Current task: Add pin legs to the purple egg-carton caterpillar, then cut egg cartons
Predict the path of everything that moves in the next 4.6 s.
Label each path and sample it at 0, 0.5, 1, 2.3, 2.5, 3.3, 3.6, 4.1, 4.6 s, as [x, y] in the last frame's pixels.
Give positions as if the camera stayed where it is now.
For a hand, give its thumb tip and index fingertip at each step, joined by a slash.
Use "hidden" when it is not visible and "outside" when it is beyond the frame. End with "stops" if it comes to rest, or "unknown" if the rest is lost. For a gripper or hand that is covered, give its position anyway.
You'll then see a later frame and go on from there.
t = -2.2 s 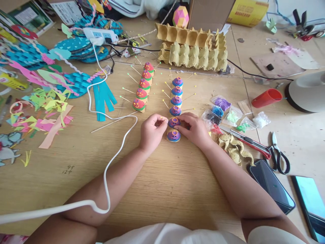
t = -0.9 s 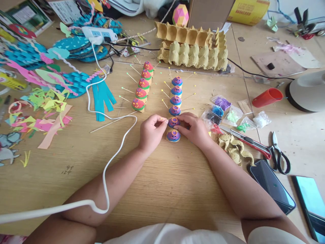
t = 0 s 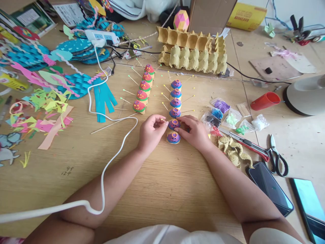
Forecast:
left hand: [168, 122]/[166, 120] [167, 124]/[164, 116] [150, 111]/[155, 109] [136, 103]/[158, 99] stops
right hand: [175, 128]/[174, 120] [175, 128]/[174, 120] [185, 118]/[183, 120] [184, 114]/[185, 113] [182, 116]/[184, 113] [180, 118]/[181, 111] [177, 117]/[177, 110] stops

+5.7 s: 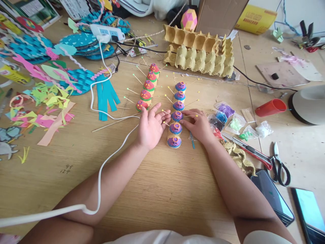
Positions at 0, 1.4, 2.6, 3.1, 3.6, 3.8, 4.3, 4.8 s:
left hand: [142, 104]/[162, 103] [143, 105]/[162, 103] [181, 160]/[181, 157] [187, 176]/[187, 174] [189, 178]/[186, 175] [189, 177]/[186, 175] [188, 172]/[185, 170] [188, 170]/[184, 168]
right hand: [180, 119]/[180, 113] [180, 121]/[181, 112] [220, 114]/[211, 106] [206, 151]/[206, 142] [269, 115]/[266, 110] [287, 107]/[284, 104] [273, 105]/[279, 105] unknown

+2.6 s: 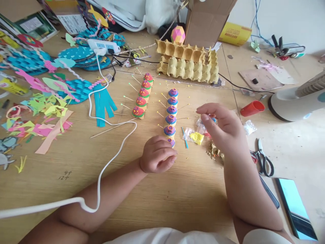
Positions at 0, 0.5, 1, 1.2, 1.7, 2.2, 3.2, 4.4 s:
left hand: [175, 158]/[175, 155] [181, 173]/[181, 170] [182, 173]/[180, 171] [182, 172]/[180, 171] [182, 168]/[179, 166] [181, 166]/[178, 165] [180, 157]/[182, 154] [179, 152]/[182, 151]
right hand: [204, 115]/[197, 109] [198, 149]/[197, 142] [248, 114]/[246, 110] [264, 107]/[262, 105] [254, 106]/[259, 106] unknown

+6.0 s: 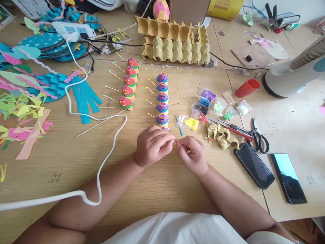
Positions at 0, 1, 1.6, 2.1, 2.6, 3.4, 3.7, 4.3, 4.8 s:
plain wooden toothpick: [178, 142] hidden hidden [198, 121] [196, 123] [196, 124] [196, 125] [189, 128] [188, 128]
small bag of yellow beads: [190, 123] [190, 123] [187, 126] [185, 134] [184, 138] stops
left hand: [172, 138]/[175, 138] [180, 152]/[179, 151] [174, 143]/[178, 140] [171, 135]/[171, 131] [171, 135]/[169, 133] [172, 135]/[169, 132] [173, 137]/[170, 135] [173, 137]/[173, 137] [173, 137]/[173, 137]
right hand: [178, 143]/[177, 146] [185, 129]/[188, 115] [182, 128]/[187, 115] [180, 137]/[184, 122] [178, 141]/[182, 126] [179, 140]/[183, 126] [179, 141]/[182, 126] [183, 138]/[180, 137] [182, 136]/[178, 134]

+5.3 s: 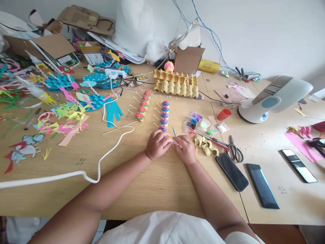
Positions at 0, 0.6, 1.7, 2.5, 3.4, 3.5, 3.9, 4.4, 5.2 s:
small bag of yellow beads: [176, 142] [174, 141] [169, 144] [172, 148] [172, 146] [173, 146] stops
left hand: [171, 142]/[172, 141] [170, 141]/[171, 141] [167, 143]/[168, 143] [171, 148]/[170, 148] [168, 146]/[168, 150] [167, 146]/[168, 150] [167, 145]/[166, 144] [168, 146]/[169, 145] [170, 147]/[171, 146]
right hand: [176, 141]/[172, 138] [175, 142]/[171, 138] [173, 147]/[168, 136] [172, 148]/[173, 151] [166, 155]/[171, 136] [167, 152]/[170, 137] [170, 148]/[170, 140] stops

